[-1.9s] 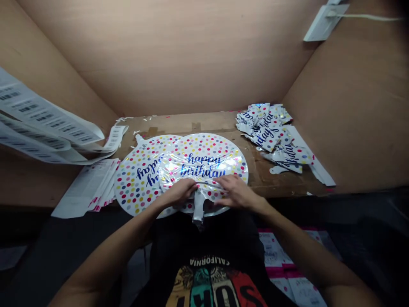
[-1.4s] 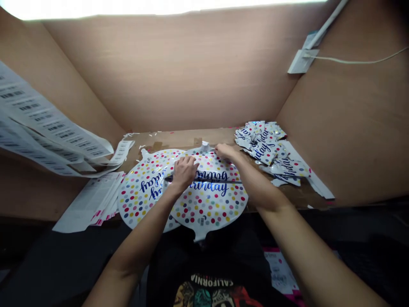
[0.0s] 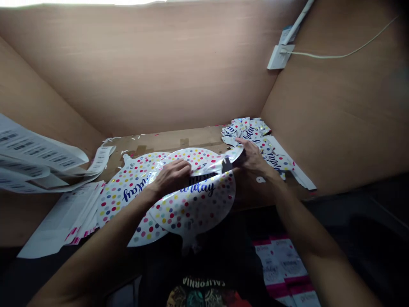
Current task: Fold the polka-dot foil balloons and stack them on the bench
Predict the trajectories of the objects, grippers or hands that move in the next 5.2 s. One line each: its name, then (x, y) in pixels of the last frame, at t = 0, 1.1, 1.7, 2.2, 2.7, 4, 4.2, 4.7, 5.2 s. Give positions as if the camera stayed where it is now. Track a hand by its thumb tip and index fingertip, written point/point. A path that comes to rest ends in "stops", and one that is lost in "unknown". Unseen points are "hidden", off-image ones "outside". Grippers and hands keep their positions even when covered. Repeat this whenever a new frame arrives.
polka-dot happy birthday foil balloon: (206, 171) (204, 193) (200, 210) (203, 217) (204, 218) (271, 162) stops
polka-dot happy birthday foil balloon: (194, 203) (194, 203) (194, 203) (194, 203) (194, 203) (192, 181) (195, 174) (196, 167) (210, 180)
left hand: (190, 176)/(188, 178) (205, 190)/(204, 191) (195, 197)/(194, 197) (195, 207)/(197, 203) (190, 210)/(193, 212) (191, 199)/(185, 207) (183, 176)/(182, 179) (180, 174)/(177, 167) (188, 172)/(178, 167)
right hand: (235, 162)/(235, 147) (233, 185)/(238, 183) (206, 195)/(207, 193) (213, 187)/(214, 189) (213, 206)/(213, 206) (217, 197)/(216, 179) (203, 181)/(204, 184) (213, 160)/(220, 163) (245, 180)/(252, 180)

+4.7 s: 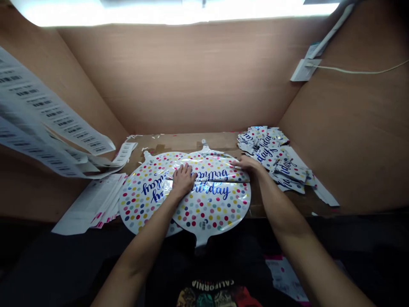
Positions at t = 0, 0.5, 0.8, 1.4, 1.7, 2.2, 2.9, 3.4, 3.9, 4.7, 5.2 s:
polka-dot happy birthday foil balloon: (211, 169) (224, 182) (229, 190) (212, 203) (212, 198) (221, 190) (227, 221) (226, 211) (233, 198) (291, 170) (291, 170)
polka-dot happy birthday foil balloon: (210, 203) (210, 203) (210, 203) (210, 203) (210, 203) (210, 203) (210, 203) (210, 203) (210, 203) (212, 184) (212, 187)
left hand: (196, 174)/(193, 167) (203, 173)/(194, 167) (212, 182)/(210, 180) (186, 219)/(186, 219) (187, 199)/(182, 204) (218, 192)/(216, 191) (218, 209)/(218, 209) (216, 214)/(216, 207) (214, 218)/(216, 196) (202, 205)/(198, 213) (200, 198)/(200, 180)
right hand: (228, 163)/(235, 167) (260, 187)/(267, 188) (257, 187)/(266, 178) (242, 213)/(237, 215) (238, 194)/(241, 198) (240, 190)/(242, 187) (233, 190)/(228, 189) (233, 207)/(228, 202) (248, 183)/(246, 181) (230, 203)/(228, 188) (218, 174)/(219, 178)

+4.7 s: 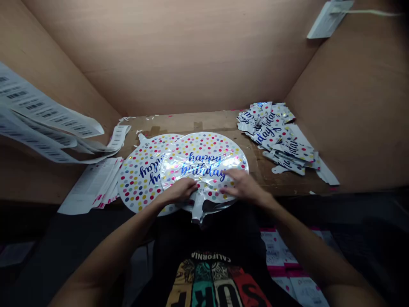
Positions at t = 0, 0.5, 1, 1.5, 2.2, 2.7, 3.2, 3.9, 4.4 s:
polka-dot happy birthday foil balloon: (205, 166) (207, 169) (205, 161) (205, 151) (213, 149) (228, 177) (237, 163) (216, 179) (226, 177)
left hand: (199, 187)/(194, 194) (196, 180)/(196, 162) (182, 165)/(182, 169) (189, 154)/(189, 151) (188, 155)/(182, 148) (211, 170)/(204, 163) (200, 165)/(202, 166) (195, 178)/(191, 179) (223, 175)/(220, 174)
right hand: (226, 184)/(225, 169) (215, 156)/(216, 160) (220, 144)/(222, 150) (217, 141)/(225, 144) (254, 157)/(258, 160) (268, 182)/(272, 186) (260, 157)/(251, 151) (242, 180)/(246, 185) (241, 173)/(240, 169)

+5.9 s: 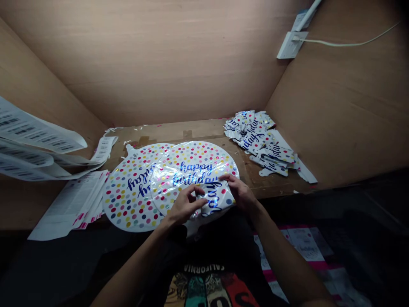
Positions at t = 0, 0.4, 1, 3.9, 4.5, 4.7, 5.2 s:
polka-dot happy birthday foil balloon: (215, 197) (274, 149) stops
polka-dot happy birthday foil balloon: (195, 175) (195, 175) (192, 171) (191, 175) (217, 170) (217, 177) (216, 173)
left hand: (205, 200)/(204, 194) (196, 212)/(197, 205) (191, 192)/(185, 201) (170, 183)/(172, 173) (181, 193)/(196, 187) (191, 189)/(202, 185) (197, 168)/(192, 168)
right hand: (223, 185)/(219, 182) (276, 140)/(275, 143) (221, 188)/(218, 170) (221, 162)/(226, 163) (256, 168)/(261, 178) (252, 172)/(255, 179) (250, 173)/(253, 176)

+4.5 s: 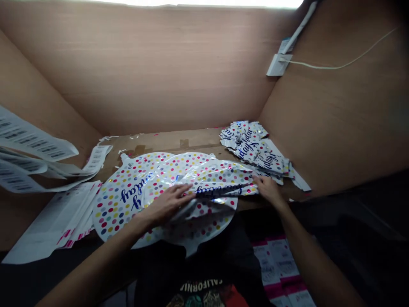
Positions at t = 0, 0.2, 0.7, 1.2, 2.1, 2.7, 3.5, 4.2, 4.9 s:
polka-dot happy birthday foil balloon: (216, 180) (216, 187) (216, 183) (207, 165) (208, 197) (219, 186) (200, 202) (218, 195) (275, 164)
polka-dot happy birthday foil balloon: (198, 220) (198, 220) (198, 220) (198, 220) (198, 220) (198, 220) (198, 220) (198, 220) (195, 190)
left hand: (179, 205)/(195, 198) (190, 200)/(201, 196) (196, 178)/(190, 178) (181, 191)/(182, 195) (183, 199)/(177, 208) (213, 189)/(212, 186) (201, 203)/(199, 203) (202, 216)/(206, 197) (191, 216)/(186, 225)
right hand: (254, 177)/(259, 187) (250, 182)/(253, 189) (248, 182)/(251, 185) (230, 191)/(227, 191) (231, 193)/(234, 197) (229, 190)/(228, 185) (213, 196)/(209, 190) (229, 178)/(227, 177) (263, 162)/(266, 152)

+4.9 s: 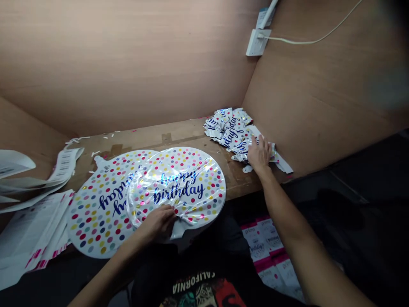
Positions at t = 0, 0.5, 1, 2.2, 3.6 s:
polka-dot happy birthday foil balloon: (259, 150) (237, 153) stops
polka-dot happy birthday foil balloon: (177, 188) (174, 178) (171, 173) (201, 191) (186, 200)
left hand: (177, 214)/(173, 223) (172, 171)/(164, 178) (142, 184)/(136, 191) (187, 181)/(177, 176) (189, 187)/(186, 186)
right hand: (247, 149)/(251, 139) (208, 174)/(208, 165) (210, 161)/(215, 166) (241, 185)/(247, 188) (223, 181)/(226, 182)

